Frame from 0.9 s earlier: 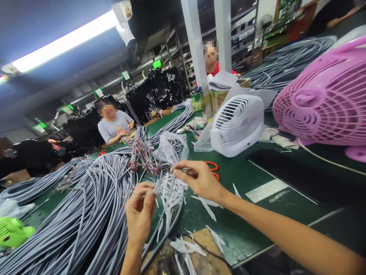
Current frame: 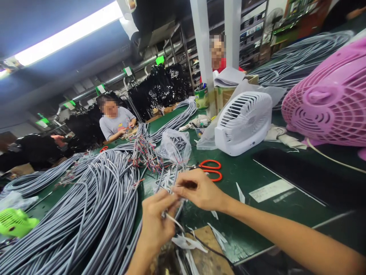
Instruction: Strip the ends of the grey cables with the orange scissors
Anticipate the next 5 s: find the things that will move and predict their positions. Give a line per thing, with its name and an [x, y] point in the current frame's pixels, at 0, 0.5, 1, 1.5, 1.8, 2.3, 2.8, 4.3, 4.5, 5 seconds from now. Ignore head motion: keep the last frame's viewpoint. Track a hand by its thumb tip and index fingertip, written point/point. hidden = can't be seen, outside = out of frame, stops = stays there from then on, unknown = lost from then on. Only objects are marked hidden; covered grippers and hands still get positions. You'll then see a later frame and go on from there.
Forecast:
grey cable: [170, 194] [164, 193] [168, 194] [166, 189] [170, 194] [162, 188] [163, 188] [169, 196] [167, 195] [164, 193]
left hand: [176, 199]/[185, 198] [165, 193]/[171, 192] [167, 194]/[173, 191] [164, 192]/[169, 186] [168, 196]/[176, 193] [159, 191]/[162, 186] [161, 192]/[164, 187] [168, 196]/[174, 195] [166, 195]/[170, 198] [162, 193]/[164, 193]
right hand: [168, 189]/[182, 196] [169, 185]/[172, 191] [169, 189]/[183, 200] [167, 188]/[185, 200] [164, 180]/[184, 194] [166, 187]/[176, 204] [164, 191]/[170, 213] [176, 190]/[172, 194] [174, 185]/[172, 190] [175, 188]/[169, 187]

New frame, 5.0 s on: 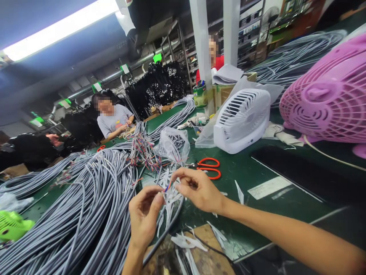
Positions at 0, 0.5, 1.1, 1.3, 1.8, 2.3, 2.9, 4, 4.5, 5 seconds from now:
orange-handled scissors: [204, 167] [204, 167] [204, 167] [204, 167] [204, 167] [204, 167] [202, 167] [184, 193] [201, 181] [206, 176]
grey cable: [164, 192] [165, 191] [170, 202] [173, 202] [169, 187] [171, 191] [157, 187] [157, 195] [163, 191] [155, 183]
left hand: [162, 193]/[164, 193] [164, 191]/[166, 192] [170, 201]/[175, 208] [171, 201]/[175, 205] [169, 185]/[172, 189] [167, 192]/[173, 188] [158, 189]/[162, 187] [156, 198]/[169, 211] [162, 191]/[166, 188] [156, 184]/[159, 185]
right hand: [175, 187]/[168, 187] [171, 194]/[180, 208] [172, 191]/[181, 204] [174, 183]/[183, 196] [177, 192]/[190, 205] [167, 172]/[180, 184] [199, 173]/[195, 172] [175, 199]/[193, 192] [200, 179]/[198, 179] [189, 189]/[186, 191]

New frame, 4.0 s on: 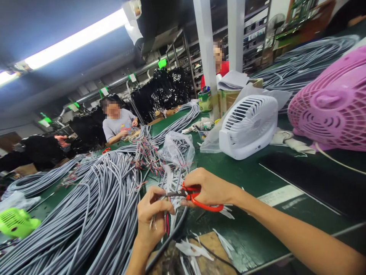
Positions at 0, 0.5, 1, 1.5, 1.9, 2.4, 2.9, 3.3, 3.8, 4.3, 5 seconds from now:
orange-handled scissors: [192, 196] [207, 185] [212, 181] stops
grey cable: [163, 198] [168, 194] [161, 187] [177, 192] [172, 188] [169, 190] [172, 195] [174, 196] [177, 198] [174, 191] [173, 191]
left hand: [162, 201]/[174, 215] [168, 195]/[171, 192] [161, 187]/[164, 189] [177, 194]/[179, 196] [171, 188]/[173, 192] [169, 190]/[172, 192] [171, 190]/[171, 197] [176, 194]/[174, 199] [180, 199]/[178, 198] [178, 191]/[173, 188] [175, 193]/[173, 189]
right hand: [181, 203]/[199, 197] [206, 185]/[204, 184] [194, 194]/[191, 196] [173, 187]/[182, 196] [175, 185]/[178, 195] [177, 190]/[179, 199] [177, 192]/[177, 199] [174, 195]/[177, 198] [178, 175]/[187, 188] [175, 184]/[174, 187] [177, 184]/[177, 184]

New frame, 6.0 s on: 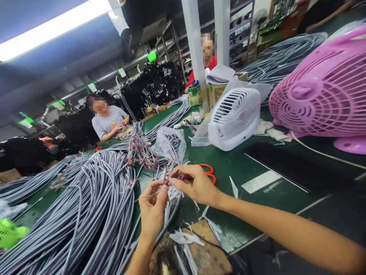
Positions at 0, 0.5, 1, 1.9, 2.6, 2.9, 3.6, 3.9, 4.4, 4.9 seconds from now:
orange-handled scissors: [205, 172] [205, 172] [205, 172] [205, 172] [205, 172] [205, 172] [205, 172] [205, 172] [202, 179] [176, 165]
grey cable: [164, 185] [159, 185] [159, 185] [163, 187] [163, 184] [164, 186] [153, 180] [155, 181] [154, 183] [143, 188]
left hand: [167, 184]/[166, 186] [160, 187]/[158, 180] [159, 188]/[157, 182] [163, 186]/[166, 188] [165, 186]/[163, 181] [167, 188]/[165, 181] [155, 182]/[154, 174] [157, 185]/[154, 182] [157, 183]/[155, 179] [148, 189]/[148, 192]
right hand: [170, 180]/[168, 184] [166, 180]/[173, 188] [164, 183]/[179, 194] [170, 183]/[171, 188] [169, 176]/[169, 180] [172, 179]/[169, 180] [172, 189]/[176, 192] [169, 183]/[170, 190] [197, 174]/[193, 174] [180, 169]/[181, 170]

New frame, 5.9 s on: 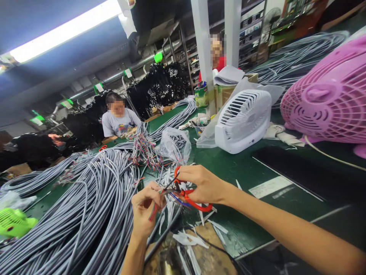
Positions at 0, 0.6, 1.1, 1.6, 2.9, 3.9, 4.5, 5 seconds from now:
orange-handled scissors: [183, 191] [180, 191] [179, 192] [183, 193] [200, 161] [194, 173] [209, 185] [205, 185]
left hand: [164, 200]/[161, 210] [158, 195]/[162, 212] [159, 196]/[163, 211] [161, 195]/[159, 213] [160, 179]/[160, 189] unknown
right hand: [180, 188]/[178, 187] [183, 186]/[182, 189] [181, 187]/[185, 193] [179, 188]/[187, 197] [180, 172]/[190, 165] [194, 173]/[196, 173] [198, 178]/[197, 177] [193, 182]/[190, 186]

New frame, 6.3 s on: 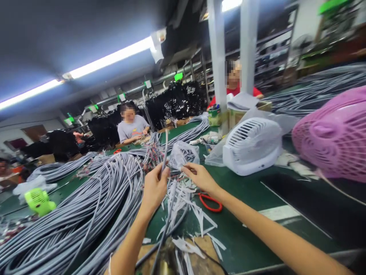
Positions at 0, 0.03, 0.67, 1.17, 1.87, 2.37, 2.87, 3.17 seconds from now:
grey cable: [164, 166] [167, 166] [195, 176] [190, 176] [188, 177] stops
left hand: [170, 168]/[172, 163] [171, 169]/[174, 164] [195, 177]/[199, 175] [189, 179]/[193, 174] [187, 180]/[190, 176] [186, 180]/[189, 179] [185, 184]/[189, 179] [184, 180]/[187, 181]
right hand: [180, 166]/[179, 173] [180, 164]/[179, 171] [200, 158]/[200, 168] [193, 165]/[194, 171] [189, 176]/[190, 189] [190, 177]/[190, 188] [189, 178]/[192, 191] [190, 179]/[188, 186]

